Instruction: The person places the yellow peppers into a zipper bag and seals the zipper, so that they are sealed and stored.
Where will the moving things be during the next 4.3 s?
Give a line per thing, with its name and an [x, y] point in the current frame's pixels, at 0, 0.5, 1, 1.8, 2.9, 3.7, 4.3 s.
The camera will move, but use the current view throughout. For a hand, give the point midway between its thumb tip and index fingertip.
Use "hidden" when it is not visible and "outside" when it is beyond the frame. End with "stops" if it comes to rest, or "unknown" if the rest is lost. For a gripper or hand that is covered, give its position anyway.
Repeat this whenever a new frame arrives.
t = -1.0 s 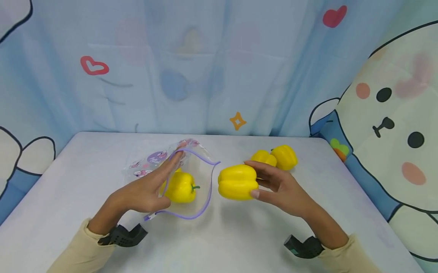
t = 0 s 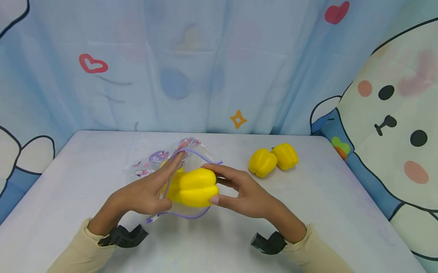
yellow bell pepper: [198, 187] [195, 186] [192, 186] [189, 187] [186, 190] [183, 193] [182, 194]
yellow bell pepper: [174, 187] [173, 188] [175, 183] [177, 174] [174, 177] stops
right hand: [220, 180] [216, 179] [214, 180] [215, 179] [225, 178] [249, 157] [270, 148]

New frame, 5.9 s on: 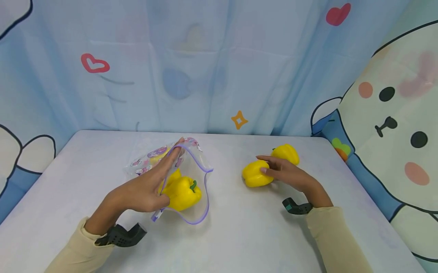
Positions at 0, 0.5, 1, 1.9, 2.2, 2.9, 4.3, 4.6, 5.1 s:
yellow bell pepper: [183, 193] hidden hidden [183, 196] [180, 197] hidden [185, 205] stops
yellow bell pepper: [257, 174] [253, 165] [243, 163] [226, 180] [215, 190] [201, 198] [206, 187] [204, 187] [202, 186]
right hand: [270, 163] [267, 155] [259, 153] [242, 169] [231, 180] [218, 185] [220, 178] [218, 181] [216, 182]

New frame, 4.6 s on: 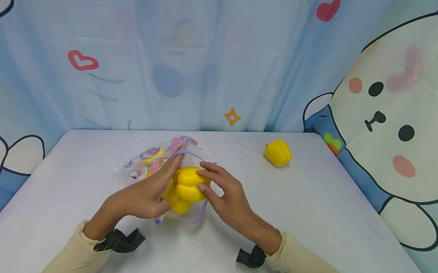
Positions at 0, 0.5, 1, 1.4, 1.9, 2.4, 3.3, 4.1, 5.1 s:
yellow bell pepper: [177, 202] [176, 203] [175, 204] [174, 204] [176, 201] [178, 201] [175, 203] [171, 203] [168, 204]
yellow bell pepper: [192, 184] [190, 184] [187, 185] [184, 183] [186, 179] [188, 176] [182, 177] [177, 176] [176, 177]
left hand: [190, 175] [190, 175] [189, 173] [187, 171] [188, 172] [190, 175] [188, 171] [178, 161] [177, 162]
right hand: [211, 178] [209, 179] [206, 184] [205, 185] [208, 181] [207, 180] [206, 182] [224, 167] [262, 141]

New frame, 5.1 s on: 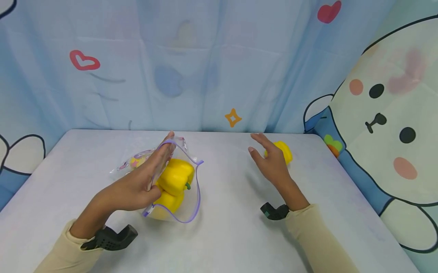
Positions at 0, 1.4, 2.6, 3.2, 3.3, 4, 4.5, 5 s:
clear zipper bag with purple seal: [166, 177] [165, 178] [177, 174] stops
yellow bell pepper: [168, 202] [168, 202] [179, 197] [178, 195] [179, 195] [179, 195] [174, 196] [177, 199]
yellow bell pepper: [176, 176] [175, 177] [187, 171] [187, 170] [187, 170] [185, 170] [186, 164] [190, 155]
yellow bell pepper: [283, 152] [275, 154] [254, 154] [238, 151] [238, 153] [216, 177] [200, 184] [197, 178]
left hand: [178, 161] [178, 161] [190, 153] [190, 153] [191, 154] [192, 154] [193, 155] [195, 159]
right hand: [262, 142] [288, 146] [266, 147] [255, 149] [255, 151] [234, 176] [219, 181] [215, 175]

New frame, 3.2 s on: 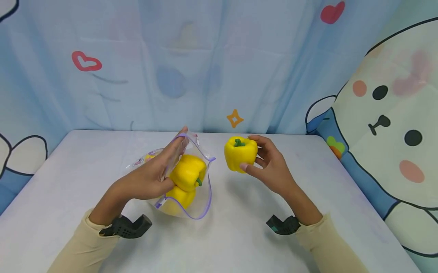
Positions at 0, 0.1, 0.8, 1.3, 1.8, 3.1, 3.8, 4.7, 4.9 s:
yellow bell pepper: [188, 172] [189, 172] [187, 173] [188, 166] [191, 157] [186, 158] hidden hidden hidden
yellow bell pepper: [240, 154] [240, 155] [218, 181] [202, 187] [198, 181] [189, 183] [186, 175] [187, 167] [187, 165]
right hand: [257, 151] [257, 153] [236, 178] [221, 184] [217, 177] [209, 178] [209, 177] [212, 170] [218, 166]

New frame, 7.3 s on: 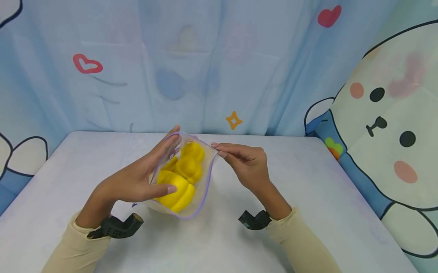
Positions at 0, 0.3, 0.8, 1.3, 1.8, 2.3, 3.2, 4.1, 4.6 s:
clear zipper bag with purple seal: [182, 174] [192, 172] [198, 164] [195, 160] [192, 175] [194, 169] stops
yellow bell pepper: [168, 199] [176, 198] [178, 193] [170, 181] [162, 198] [166, 188] stops
yellow bell pepper: [190, 168] [202, 167] [209, 166] [208, 175] [202, 195] [205, 190] [204, 192] [202, 196] [203, 196]
yellow bell pepper: [176, 190] [191, 188] [195, 179] [188, 162] [181, 171] [185, 162] stops
yellow bell pepper: [193, 152] [202, 154] [214, 157] [221, 172] [219, 206] stops
left hand: [189, 159] [188, 175] [191, 160] [169, 153] [161, 140] [173, 143] stops
right hand: [231, 152] [243, 142] [254, 137] [271, 132] [272, 135] [276, 132] [254, 102] [154, 117] [151, 121]

